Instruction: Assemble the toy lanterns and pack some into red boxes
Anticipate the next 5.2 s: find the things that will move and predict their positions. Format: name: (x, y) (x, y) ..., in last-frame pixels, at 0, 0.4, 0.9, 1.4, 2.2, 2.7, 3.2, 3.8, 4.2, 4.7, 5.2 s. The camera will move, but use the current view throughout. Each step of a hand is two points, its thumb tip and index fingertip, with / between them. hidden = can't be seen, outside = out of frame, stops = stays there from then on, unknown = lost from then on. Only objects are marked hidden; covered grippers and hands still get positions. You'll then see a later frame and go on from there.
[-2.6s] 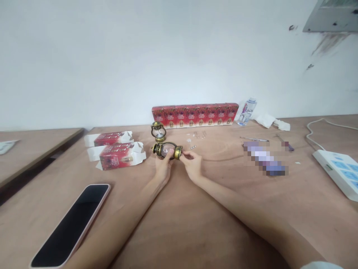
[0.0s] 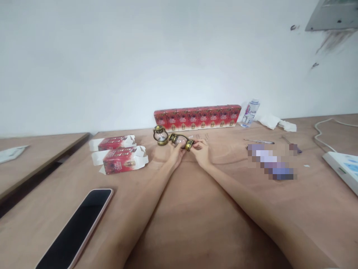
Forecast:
bronze toy lantern: (181, 141) (181, 141) (180, 141) (177, 138) (176, 133) stops
red lantern box: (161, 118) (161, 118) (161, 118) (161, 118) (161, 118) (161, 118) (161, 118) (161, 117) (157, 118) (150, 126) (134, 110)
left hand: (185, 141)/(176, 140) (184, 140)/(177, 140) (185, 140)/(173, 140) (186, 143)/(175, 135) (179, 149)/(173, 142) (164, 144)/(152, 139) (163, 144)/(157, 138) (159, 116)/(158, 105) (152, 112)/(153, 106) (147, 126)/(147, 116) (138, 116)/(132, 103)
right hand: (190, 146)/(192, 148) (192, 146)/(192, 147) (198, 143)/(195, 142) (206, 151)/(201, 145) (189, 157)/(188, 153) (204, 157)/(205, 153) (195, 154)/(195, 150) (201, 146)/(202, 145) (205, 144)/(206, 144) (206, 147)/(208, 145) (201, 151)/(202, 145)

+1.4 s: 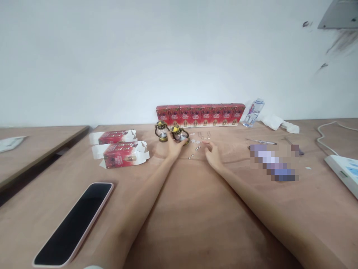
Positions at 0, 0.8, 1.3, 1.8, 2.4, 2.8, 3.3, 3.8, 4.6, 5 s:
red lantern box: (162, 114) (162, 114) (162, 114) (162, 114) (163, 112) (159, 113) (152, 122) (135, 104) (192, 159) (194, 157)
left hand: (188, 140)/(176, 132) (180, 146)/(174, 139) (165, 140)/(153, 135) (164, 140)/(157, 134) (160, 112)/(161, 100) (154, 107)/(155, 101) (148, 121)/(149, 111) (140, 110)/(134, 97) (179, 160)/(177, 156) (176, 160)/(178, 153)
right hand: (207, 149)/(203, 143) (190, 154)/(189, 150) (205, 155)/(206, 151) (196, 152)/(197, 147) (203, 144)/(203, 143) (207, 142)/(208, 142) (208, 145)/(209, 143) (203, 149)/(204, 143) (203, 149)/(201, 143) (206, 146)/(202, 142)

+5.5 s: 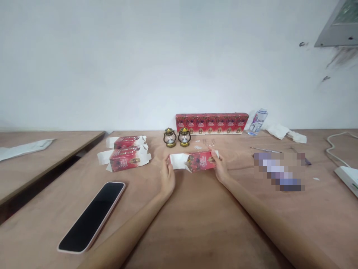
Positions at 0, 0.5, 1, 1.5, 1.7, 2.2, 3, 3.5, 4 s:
red lantern box: (200, 161) (201, 162) (199, 165) (196, 164) (193, 155) (212, 143) (179, 116) (181, 122) (175, 120)
shiny gold toy lantern: hidden hidden (186, 165) (177, 152) (173, 147) (176, 146) (177, 151) stops
left hand: (171, 163)/(172, 155) (181, 170)/(185, 177) (184, 167)/(184, 171) (177, 165)/(179, 165) (166, 145)/(167, 148) (171, 135)/(170, 139) (167, 102)/(174, 105) (171, 108)/(176, 114) (165, 109)/(173, 114)
right hand: (212, 151)/(207, 148) (211, 152)/(207, 148) (209, 154)/(205, 149) (205, 158)/(205, 150) (203, 163)/(208, 147) (214, 154)/(220, 146) (195, 134)/(201, 112) (198, 133)/(200, 123) (195, 133)/(195, 119)

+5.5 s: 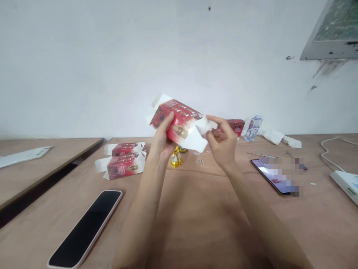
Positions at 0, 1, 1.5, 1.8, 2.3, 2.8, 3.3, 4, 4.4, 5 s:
red lantern box: (178, 123) (130, 161) (119, 157) (118, 160) stops
red lantern box: (124, 167) (117, 173) (127, 174) stops
shiny gold toy lantern: (176, 158) (176, 158) (176, 157) (179, 158) (184, 164) (187, 167) (174, 160) (174, 160) (173, 167) (179, 169)
left hand: (175, 112)/(177, 112) (128, 163)/(117, 160) (139, 150)/(137, 143) (179, 164)/(175, 155) (184, 170)/(179, 163) (183, 167)/(180, 167) (170, 159)/(169, 164) (172, 160)/(169, 163) (179, 168)/(172, 160) (179, 170)/(180, 163)
right hand: (206, 132)/(205, 119) (190, 144)/(185, 135) (176, 163)/(172, 163) (186, 160)/(186, 162) (204, 157)/(201, 163) (200, 160)/(201, 163) (218, 143)/(218, 147) (206, 150)/(205, 150) (183, 173)/(180, 168) (193, 163)/(190, 164)

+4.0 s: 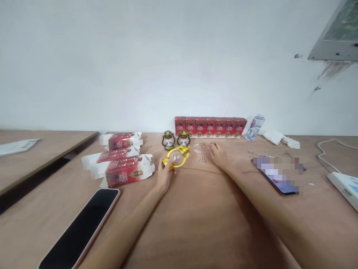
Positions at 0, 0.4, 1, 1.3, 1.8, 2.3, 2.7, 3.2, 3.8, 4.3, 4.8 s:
shiny gold toy lantern: (176, 158) (175, 165) (181, 167) (179, 167) (179, 166) (181, 169) (181, 169) (182, 168) (180, 166) (182, 169) (183, 169)
left hand: (174, 157)/(169, 160) (180, 166)/(174, 157) (180, 168)/(181, 160) (179, 168)/(178, 160) (179, 168)/(179, 159) (182, 169)/(183, 160) (183, 168)/(183, 160) (182, 169)/(183, 162) (181, 168)/(181, 158) (184, 170)/(184, 162) (184, 171)/(184, 162)
right hand: (208, 148)/(206, 148) (185, 172)/(182, 166) (196, 161)/(192, 162) (201, 145)/(200, 148) (199, 147)/(197, 147) (185, 169)/(182, 169) (187, 171)/(183, 170) (188, 171)/(185, 172) (201, 153)/(200, 155) (187, 168)/(186, 169) (189, 169)/(186, 169)

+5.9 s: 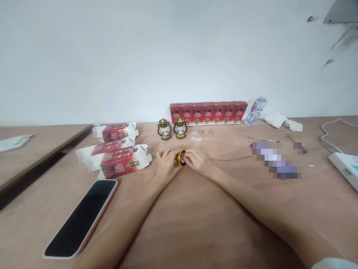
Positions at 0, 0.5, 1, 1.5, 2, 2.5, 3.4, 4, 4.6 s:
right hand: (185, 158)/(183, 159) (186, 159)/(183, 159) (185, 158)/(184, 160) (186, 158)/(184, 159) (186, 158)/(184, 159) (186, 158)/(184, 158) (187, 157)/(183, 158) (188, 156)/(184, 148) (190, 153)/(185, 149)

